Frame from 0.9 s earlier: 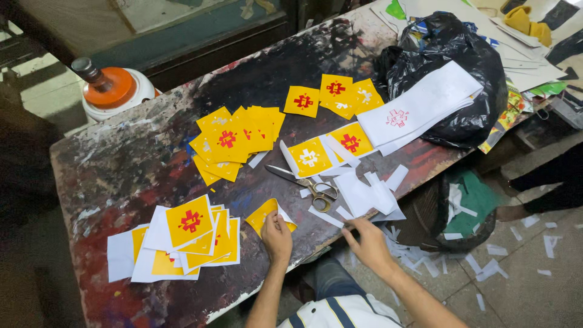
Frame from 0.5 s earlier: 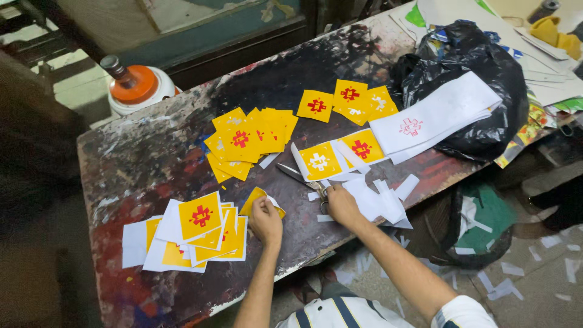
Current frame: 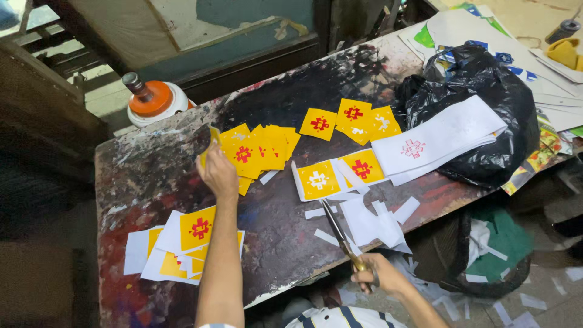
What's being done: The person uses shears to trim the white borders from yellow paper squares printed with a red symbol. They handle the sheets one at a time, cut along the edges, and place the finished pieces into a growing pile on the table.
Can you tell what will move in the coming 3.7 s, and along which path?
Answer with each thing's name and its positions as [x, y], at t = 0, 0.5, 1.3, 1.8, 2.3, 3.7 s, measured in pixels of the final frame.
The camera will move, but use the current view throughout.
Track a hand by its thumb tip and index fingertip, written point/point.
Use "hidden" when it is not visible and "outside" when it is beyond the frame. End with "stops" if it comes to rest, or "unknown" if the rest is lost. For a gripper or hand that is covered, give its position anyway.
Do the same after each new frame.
brass-handled shears: [346, 244] [344, 249] [303, 244] [332, 250] [338, 258] [338, 279]
trimmed yellow square with white symbol: [209, 150] [236, 160] stops
white-bordered yellow square with red symbol: [199, 228] [199, 228] [184, 238] [209, 251] [267, 242] [278, 232]
left hand: [221, 155]/[218, 151] [239, 199]/[230, 189] [183, 251]/[163, 255] [206, 225]/[213, 225] [286, 231]/[273, 218] [288, 234]/[282, 228]
right hand: [353, 278]/[356, 273] [354, 285]/[360, 279] [319, 265]/[325, 258] [337, 276]/[343, 275] [343, 282]/[352, 284] [348, 292]/[360, 304]

